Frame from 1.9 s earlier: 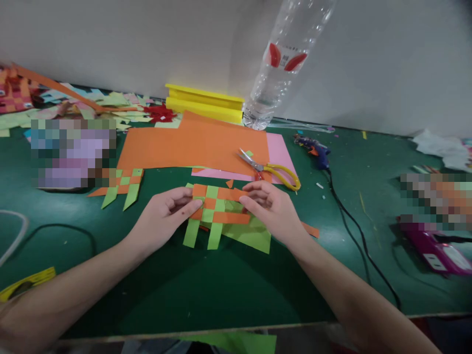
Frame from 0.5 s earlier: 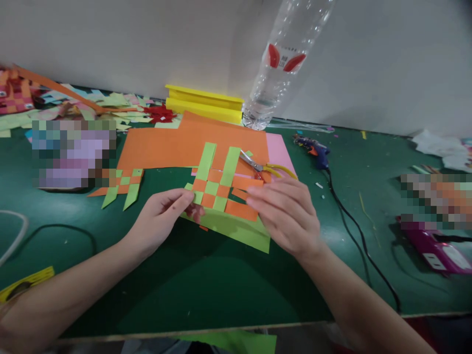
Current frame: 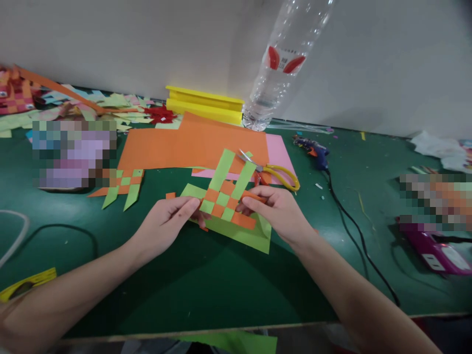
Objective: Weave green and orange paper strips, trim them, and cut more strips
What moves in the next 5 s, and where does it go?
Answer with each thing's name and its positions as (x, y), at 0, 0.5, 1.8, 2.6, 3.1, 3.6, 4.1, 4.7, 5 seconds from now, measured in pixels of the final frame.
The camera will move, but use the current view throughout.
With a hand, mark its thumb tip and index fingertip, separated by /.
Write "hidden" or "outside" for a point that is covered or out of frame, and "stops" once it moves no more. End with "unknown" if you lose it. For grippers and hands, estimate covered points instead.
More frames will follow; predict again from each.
green and orange woven paper piece: (222, 200) (222, 200) (214, 190) (214, 191) (208, 199) (207, 202) (206, 201) (204, 201) (193, 188)
left hand: (200, 199)/(204, 221) (209, 212)/(206, 214) (198, 200)/(195, 190) (200, 201)/(192, 195) (211, 218)/(209, 204) (210, 215)/(207, 223) (210, 214)/(203, 225) (204, 202)/(204, 209) (192, 190)/(188, 196)
right hand: (240, 198)/(240, 201) (241, 201)/(242, 206) (234, 216)/(234, 219) (232, 215)/(232, 226) (230, 223)/(234, 233) (230, 224)/(233, 236) (230, 225)/(241, 239) (231, 223)/(240, 233) (252, 192)/(254, 198)

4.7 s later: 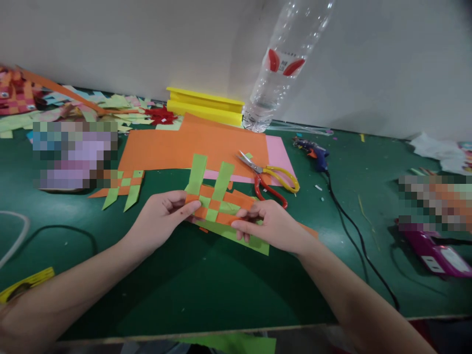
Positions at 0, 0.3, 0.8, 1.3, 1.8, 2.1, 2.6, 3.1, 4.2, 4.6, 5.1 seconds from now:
green and orange woven paper piece: (204, 203) (193, 189) (179, 191) (191, 207) (199, 224) (198, 221) (194, 207) (181, 189) (177, 177) (180, 180) (185, 187)
scissors with red and yellow handles: (265, 175) (265, 175) (265, 175) (268, 176) (269, 176) (269, 176) (277, 169) (291, 175) (263, 193) (257, 196) (254, 200)
left hand: (204, 204)/(204, 210) (192, 191)/(188, 198) (183, 182)/(176, 194) (196, 201)/(192, 192) (200, 209)/(202, 193) (204, 219)/(199, 187) (198, 203)/(192, 197) (184, 180)/(183, 182) (177, 178)/(177, 174) (182, 182)/(179, 183) (187, 187)/(168, 199)
right hand: (231, 224)/(240, 234) (252, 193)/(253, 200) (261, 186)/(268, 180) (264, 187)/(276, 175) (263, 185)/(270, 174) (263, 185)/(270, 173) (266, 180)/(277, 169) (269, 175)/(267, 176) (250, 205)/(250, 186) (248, 211)/(243, 187) (248, 215)/(239, 193)

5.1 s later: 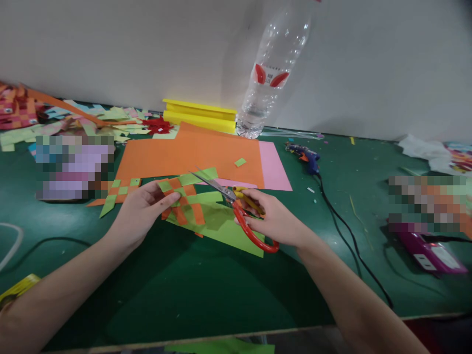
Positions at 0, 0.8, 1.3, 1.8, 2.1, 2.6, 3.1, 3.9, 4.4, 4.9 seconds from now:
green and orange woven paper piece: (178, 193) (176, 190) (175, 189) (175, 188) (175, 189) (172, 186) (145, 174) (160, 179) (160, 180) (155, 178)
left hand: (181, 193)/(163, 205) (179, 191)/(176, 191) (177, 189)/(177, 185) (178, 189)/(179, 183) (176, 188)/(177, 182) (173, 186)/(173, 181) (150, 174)/(148, 169) (162, 180)/(160, 173) (163, 180)/(160, 174) (156, 179)/(156, 172)
right hand: (240, 218)/(232, 197) (240, 214)/(234, 197) (241, 214)/(234, 199) (241, 216)/(235, 208) (240, 216)/(235, 207) (240, 213)/(234, 204) (240, 215)/(236, 197) (238, 219)/(232, 206) (239, 220)/(233, 210) (239, 219)/(233, 195)

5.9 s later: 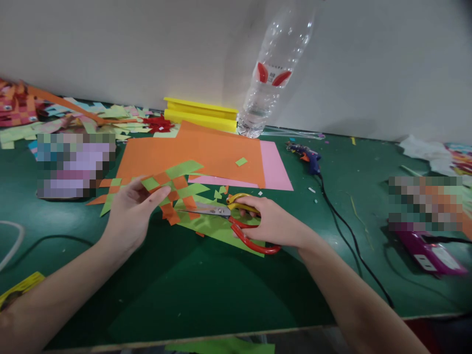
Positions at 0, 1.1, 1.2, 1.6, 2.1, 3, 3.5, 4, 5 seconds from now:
scissors with red and yellow handles: (232, 212) (233, 213) (233, 213) (233, 212) (232, 213) (232, 216) (233, 212) (232, 213) (233, 223)
left hand: (170, 186)/(165, 179) (172, 187)/(165, 182) (172, 187)/(166, 183) (171, 187)/(165, 182) (169, 186)/(164, 182) (171, 183)/(162, 177) (165, 182)/(154, 180) (173, 190)/(159, 184) (175, 191)/(159, 184)
right hand: (240, 230)/(228, 211) (239, 229)/(228, 208) (240, 228)/(228, 208) (238, 229)/(228, 207) (242, 229)/(228, 207) (239, 229)/(231, 215) (235, 231)/(231, 206) (236, 230)/(229, 207) (247, 236)/(229, 217)

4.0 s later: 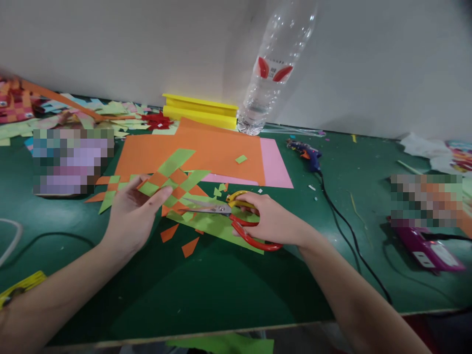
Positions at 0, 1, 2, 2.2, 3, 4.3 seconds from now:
green and orange woven paper piece: (169, 186) (171, 187) (159, 178) (160, 178) (194, 206) (204, 226)
scissors with red and yellow handles: (232, 210) (232, 221) (237, 212) (243, 195) (253, 181) (256, 179)
left hand: (172, 187)/(158, 181) (174, 189)/(158, 181) (163, 177)/(154, 175) (163, 177)/(158, 174) (189, 195)/(191, 213) (200, 216)/(197, 215)
right hand: (236, 228)/(229, 205) (247, 234)/(228, 215) (241, 221)/(238, 212) (246, 210)/(245, 199) (252, 194)/(254, 182) (236, 203)/(234, 194)

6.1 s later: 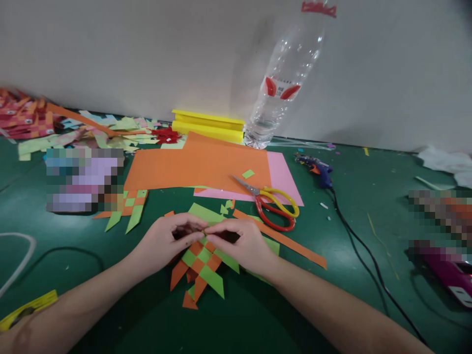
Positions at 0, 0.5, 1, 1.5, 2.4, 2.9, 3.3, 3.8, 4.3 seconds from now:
left hand: (204, 233)/(206, 231) (201, 235)/(205, 234) (202, 236)/(202, 237) (202, 236)/(203, 232) (203, 235)/(205, 234) (205, 235)/(203, 241) (204, 238)/(202, 245) (178, 200)/(182, 187) (149, 163)/(140, 157)
right hand: (208, 240)/(202, 237) (207, 240)/(210, 245) (207, 241)/(210, 246) (206, 241)/(212, 246) (210, 240)/(208, 245) (207, 244)/(209, 246) (208, 242)/(210, 250) (208, 233)/(213, 243) (208, 234)/(214, 244)

